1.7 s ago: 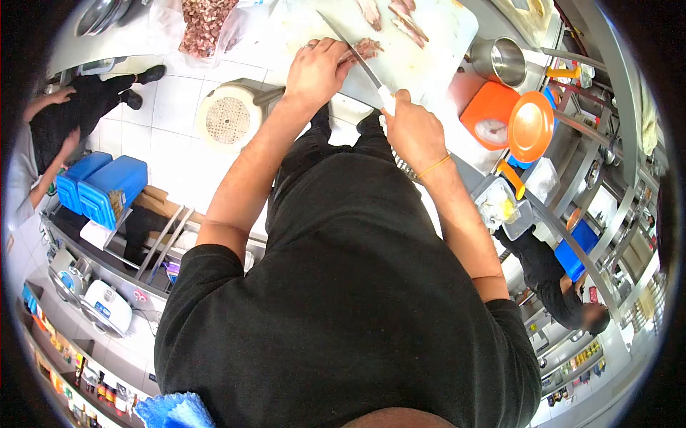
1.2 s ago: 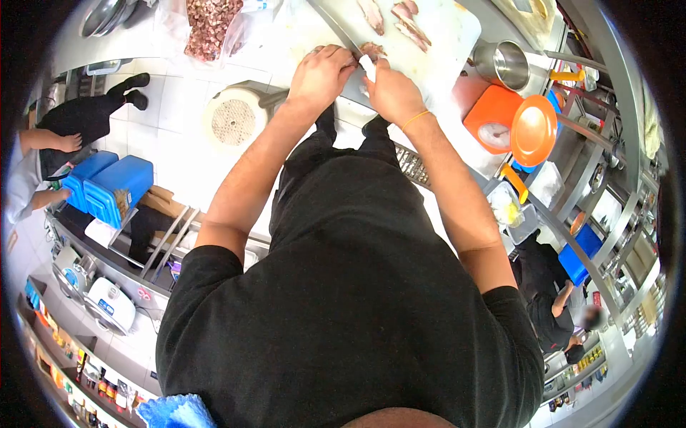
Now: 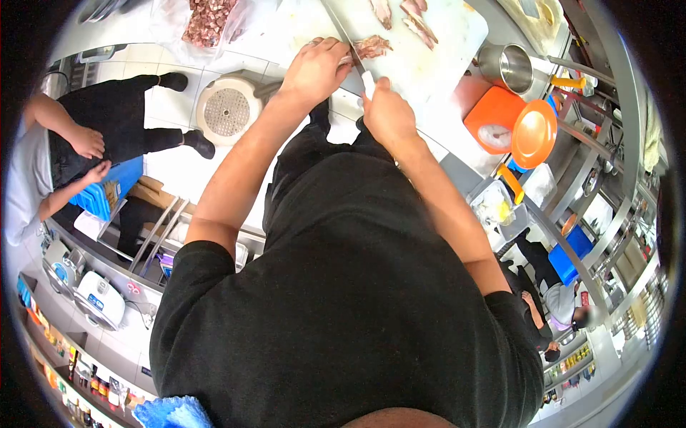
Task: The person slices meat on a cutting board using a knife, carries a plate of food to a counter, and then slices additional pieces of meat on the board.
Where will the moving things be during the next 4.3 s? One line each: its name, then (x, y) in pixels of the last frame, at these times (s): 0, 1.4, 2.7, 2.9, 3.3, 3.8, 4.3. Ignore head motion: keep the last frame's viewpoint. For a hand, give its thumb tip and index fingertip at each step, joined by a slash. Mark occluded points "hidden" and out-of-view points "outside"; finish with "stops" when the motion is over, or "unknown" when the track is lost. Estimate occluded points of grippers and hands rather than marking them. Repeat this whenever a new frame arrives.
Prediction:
chef's knife with wrapped yellow handle: (355, 56) (363, 59) (355, 61) (347, 38) (358, 64) (345, 48) (355, 63)
bunch of chopped reddish meat: (363, 49) (378, 50) stops
left hand: (349, 65)/(348, 52) (353, 56)/(353, 51) (343, 57)/(345, 52) (343, 58)/(345, 53) (344, 71)/(342, 55) (343, 67)/(342, 63) (335, 73)/(333, 58)
right hand: (365, 97)/(383, 93) (374, 101)/(392, 96) (363, 108)/(384, 105) (353, 80)/(376, 72) (372, 109)/(391, 105) (354, 93)/(374, 88) (368, 105)/(387, 100)

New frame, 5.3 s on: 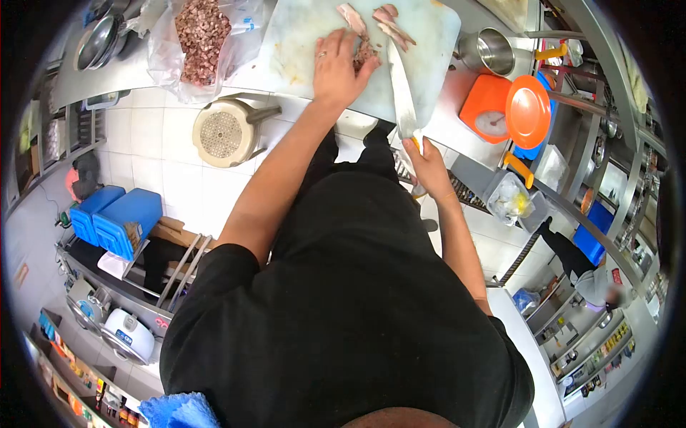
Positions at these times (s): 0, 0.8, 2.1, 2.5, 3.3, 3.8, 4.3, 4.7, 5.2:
chef's knife with wrapped yellow handle: (404, 109) (414, 123) (430, 109) (412, 115) (403, 115) (381, 114) (353, 111) (302, 80) (314, 58)
bunch of chopped reddish meat: (363, 53) (369, 61) (365, 65) (367, 69) (365, 73) hidden hidden hidden (188, 20)
left hand: (376, 61)/(355, 36) (364, 72)/(367, 64) (365, 72)/(358, 60) (359, 53)/(351, 36) (354, 46)/(346, 28) (382, 69)/(365, 37) (342, 58)/(342, 45) (273, 23)/(270, 12) (215, 9)/(196, 4)
right hand: (405, 141)/(406, 149) (418, 153)/(429, 156) (446, 144)/(459, 140) (422, 144)/(436, 141) (412, 135)/(426, 132) (376, 134)/(384, 141) (341, 127)/(347, 133) (297, 108)/(305, 110) (331, 96)/(340, 98)

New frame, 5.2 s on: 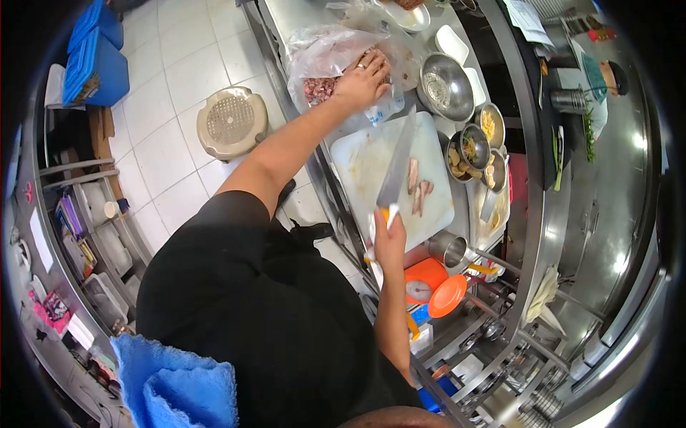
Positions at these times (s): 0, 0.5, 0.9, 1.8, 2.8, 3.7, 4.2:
chef's knife with wrapped yellow handle: (392, 184) (413, 241) (406, 260) (404, 268) (403, 232) (411, 203) (399, 204)
pale pink strip of meat: (413, 175) (413, 175) (413, 175) (413, 175) (396, 201) stops
left hand: (389, 83)/(388, 63) (386, 71)/(389, 54) (374, 66)/(383, 49) (394, 81)/(394, 69) (400, 196)/(408, 189) (400, 191)/(406, 185) (396, 187)/(400, 183)
right hand: (378, 212)/(376, 216) (394, 265)/(391, 268) (387, 281)/(385, 284) (387, 287)/(388, 293) (392, 255)/(398, 259) (403, 228)/(410, 230) (388, 227)/(397, 232)

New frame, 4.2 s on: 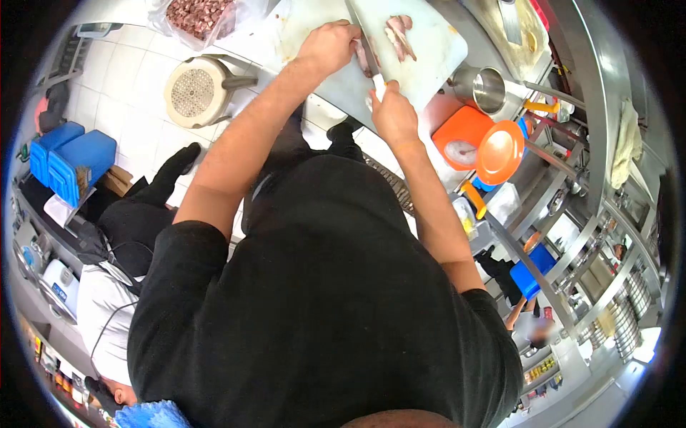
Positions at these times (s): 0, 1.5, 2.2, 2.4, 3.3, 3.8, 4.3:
chef's knife with wrapped yellow handle: (371, 59) (403, 90) (384, 70) (377, 60) (376, 52) (375, 63) (370, 68)
left hand: (350, 42)/(353, 36) (346, 47)/(376, 43) (359, 69)/(363, 52) (360, 69)/(366, 55) (356, 65)/(360, 54) (350, 64)/(355, 55) (347, 62)/(352, 54)
right hand: (370, 93)/(389, 92) (398, 125)/(414, 127) (387, 109)/(407, 105) (378, 97)/(396, 94) (377, 91)/(396, 86) (374, 103)/(394, 100) (368, 106)/(389, 104)

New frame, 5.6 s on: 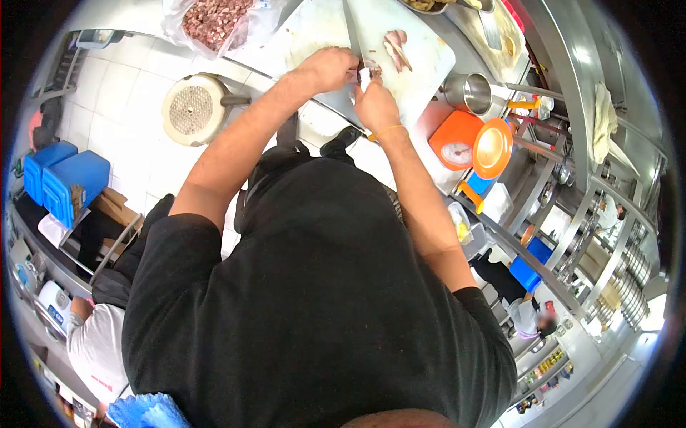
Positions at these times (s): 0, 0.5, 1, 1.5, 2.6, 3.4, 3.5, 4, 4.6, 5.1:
chef's knife with wrapped yellow handle: (358, 55) (355, 55) (357, 81) (353, 74) (395, 118) (395, 122) (394, 120) (386, 102) (398, 122) (389, 121)
left hand: (346, 78)/(349, 71) (345, 79)/(348, 71) (338, 85)/(344, 72) (338, 85)/(340, 72) (359, 61)/(362, 55) (346, 42)/(347, 37) (342, 43)/(347, 37) (347, 44)/(347, 38) (343, 40)/(346, 35) (382, 77)/(385, 56)
right hand: (356, 90)/(373, 91) (351, 91)/(371, 89) (356, 117)/(375, 116) (349, 108)/(368, 109) (392, 149)/(405, 150) (394, 155)/(408, 157) (394, 152)/(408, 154) (392, 136)/(407, 135) (406, 157)/(420, 154) (383, 148)/(386, 152)

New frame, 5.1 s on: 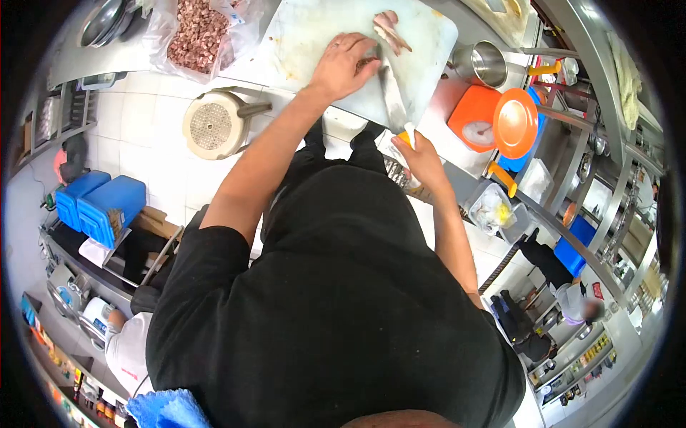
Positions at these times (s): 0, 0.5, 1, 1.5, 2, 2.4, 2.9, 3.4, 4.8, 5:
chef's knife with wrapped yellow handle: (396, 109) (351, 103) (266, 56) (424, 103) (410, 120) (421, 111) (394, 62) (390, 52) (376, 49) (384, 55)
dark-edged streaky strip of meat: (391, 37) (391, 37) (391, 37) (391, 37) (376, 52) (372, 65) (371, 66) (368, 62) stops
left hand: (376, 64)/(374, 42) (349, 48)/(357, 39) outside (327, 3)/outside (381, 42)/(385, 36) (370, 47)/(370, 41) (367, 44)/(368, 41) (361, 44)/(365, 43) (362, 50)/(362, 46) (362, 51)/(361, 47)
right hand: (392, 139)/(398, 143) (347, 125)/(353, 129) (281, 93)/(297, 86) (418, 136)/(431, 137) (413, 156)/(426, 153) (423, 143)/(436, 144) (403, 91)/(417, 88) (403, 85)/(416, 76) (382, 81)/(397, 78) (391, 88)/(407, 85)

